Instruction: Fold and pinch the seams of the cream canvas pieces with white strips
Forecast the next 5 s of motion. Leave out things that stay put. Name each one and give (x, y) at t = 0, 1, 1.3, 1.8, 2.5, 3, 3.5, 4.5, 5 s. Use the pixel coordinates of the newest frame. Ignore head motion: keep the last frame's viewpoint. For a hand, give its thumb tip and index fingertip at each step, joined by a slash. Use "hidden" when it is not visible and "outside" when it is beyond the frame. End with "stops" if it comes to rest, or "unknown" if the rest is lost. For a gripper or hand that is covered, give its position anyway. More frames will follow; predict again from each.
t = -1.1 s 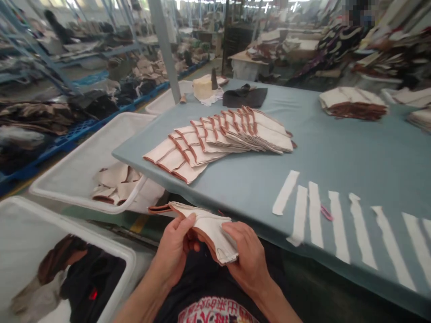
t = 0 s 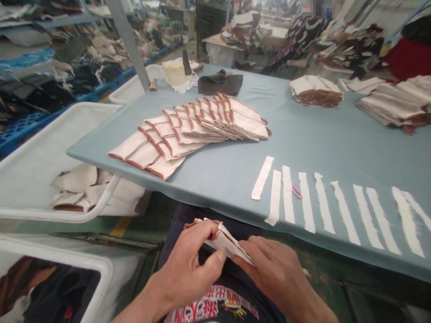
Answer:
cream canvas piece with brown lining: (224, 240) (224, 247) (219, 231) (207, 243) (202, 250) (213, 230) (233, 249) (214, 221) (216, 240)
white fabric strip: (263, 178) (263, 178) (263, 178) (263, 178) (263, 178) (263, 178) (263, 178) (261, 171) (250, 178)
left hand: (216, 246)/(218, 250) (226, 248)/(225, 270) (233, 251)/(222, 265) (212, 232)/(208, 254) (205, 231)/(208, 252) (222, 237)/(226, 251) (230, 241)/(221, 258) (210, 220)/(210, 234) (232, 207)/(232, 214)
right hand: (238, 254)/(241, 258) (230, 249)/(240, 262) (229, 249)/(237, 263) (219, 242)/(221, 249) (213, 238)/(216, 254) (230, 239)/(228, 247) (239, 249)/(236, 262) (257, 188)/(255, 192) (249, 195)/(246, 199)

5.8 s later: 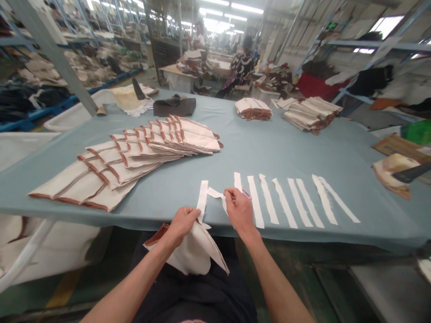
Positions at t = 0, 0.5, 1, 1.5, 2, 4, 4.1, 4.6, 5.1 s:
cream canvas piece with brown lining: (194, 250) (195, 234) (162, 261) (161, 283) (176, 284) (149, 289) (150, 287) (145, 299) (155, 291)
white fabric strip: (203, 199) (187, 189) (170, 203) (173, 230) (175, 227) (170, 255) (166, 263) (154, 281) (167, 263)
white fabric strip: (222, 198) (212, 193) (224, 209) stops
left hand: (203, 211)/(202, 211) (180, 189)/(180, 191) (170, 212)/(167, 224) (176, 238)/(170, 255) (182, 259)/(185, 272) unknown
right hand: (227, 194)/(223, 195) (216, 197)/(220, 195) (222, 179)/(221, 176) (168, 211)/(169, 226) (176, 217)/(175, 223) (169, 250)/(173, 262) (167, 258)/(171, 268) (155, 275)/(161, 287) (168, 264)/(177, 275)

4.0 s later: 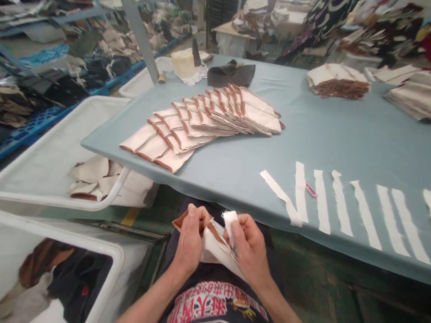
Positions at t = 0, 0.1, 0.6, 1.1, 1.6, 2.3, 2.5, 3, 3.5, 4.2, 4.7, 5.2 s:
cream canvas piece with brown lining: (212, 246) (209, 244) (204, 251) (233, 254) (233, 246) (228, 238) (228, 238) (228, 227) (218, 228) (228, 256) (222, 240) (241, 286)
white fabric strip: (230, 224) (224, 229) (211, 240) (244, 234) (244, 232) (244, 225) (241, 225) (241, 225) (235, 244) (250, 276) (233, 248) (247, 294)
right hand: (231, 220)/(230, 231) (226, 225)/(225, 234) (213, 236)/(214, 245) (248, 236)/(250, 248) (251, 227)/(255, 241) (246, 219)/(252, 234) (244, 218)/(250, 232) (241, 218)/(248, 232) (229, 218)/(232, 238) (235, 234)/(243, 246) (234, 264)/(237, 274) (234, 270)/(243, 211)

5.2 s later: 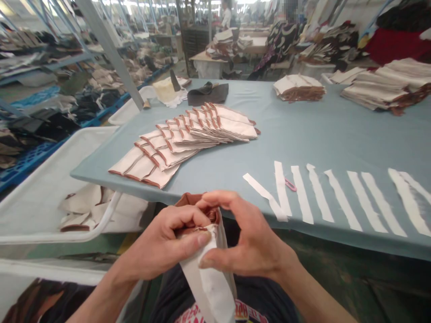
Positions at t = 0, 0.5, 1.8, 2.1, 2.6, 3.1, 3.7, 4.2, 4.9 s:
cream canvas piece with brown lining: (207, 274) (206, 265) (200, 273) (204, 268) (204, 274) (210, 283) (222, 292) (218, 282) (220, 278)
white fabric strip: (217, 283) (210, 278) (210, 284) (212, 283) (216, 290) outside outside (196, 304) (206, 297)
left hand: (209, 232)/(203, 243) (201, 231)/(199, 242) (196, 240)/(205, 240) (196, 235)/(202, 237) (202, 249)/(198, 250) (220, 297)/(187, 315) outside/(176, 316) (186, 248)/(182, 245) (218, 235)/(214, 251)
right hand: (197, 259)/(206, 209) (201, 214)/(226, 235) (203, 232)/(220, 241) (212, 242)/(229, 259) (217, 239)/(221, 255) (227, 292)/(234, 313) (238, 305)/(242, 261) (230, 262)/(244, 258) (220, 243)/(241, 248)

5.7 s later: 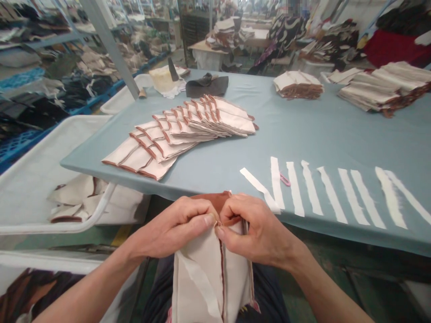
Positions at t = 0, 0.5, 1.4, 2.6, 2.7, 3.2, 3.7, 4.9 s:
cream canvas piece with brown lining: (213, 267) (197, 270) (197, 276) (196, 276) (195, 275) (197, 275) (197, 272) (199, 260)
white fabric strip: (201, 284) (184, 287) (186, 296) (186, 290) (186, 291) (189, 294) (185, 290) (184, 279)
left hand: (220, 218)/(206, 237) (203, 234)/(197, 240) (190, 230)/(188, 237) (189, 238)/(183, 249) (187, 236)/(181, 246) (195, 230)/(186, 242) (183, 228)/(183, 240) (186, 224)/(201, 229)
right hand: (221, 225)/(234, 233) (211, 224)/(212, 235) (209, 221)/(210, 236) (205, 225)/(205, 235) (202, 223)/(204, 235) (204, 230)/(209, 235) (205, 231)/(210, 234) (205, 234)/(212, 230)

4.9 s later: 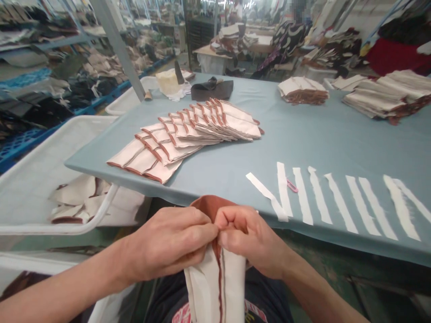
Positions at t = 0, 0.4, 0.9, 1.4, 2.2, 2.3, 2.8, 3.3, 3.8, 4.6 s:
cream canvas piece with brown lining: (215, 274) (207, 279) (199, 290) (220, 269) (217, 245) (215, 245) (228, 270) (231, 270) (232, 271) (222, 279)
white fabric strip: (200, 294) (187, 300) (174, 309) (194, 294) (189, 244) (186, 243) hidden hidden hidden hidden
left hand: (199, 232)/(216, 239) (202, 237)/(197, 251) (209, 252)/(195, 252) (216, 229)/(200, 250) (192, 210)/(187, 221) (192, 218)/(200, 214) (214, 232)/(218, 244) (220, 228)/(217, 243) (220, 228)/(216, 244) (211, 230)/(210, 244)
right hand: (220, 244)/(227, 240) (223, 245)/(228, 257) (218, 246)/(219, 260) (244, 238)/(251, 243) (229, 235)/(240, 235) (223, 245)/(235, 240) (228, 240)/(237, 238) (227, 237)/(238, 234) (235, 229)/(235, 232) (228, 231)/(231, 243)

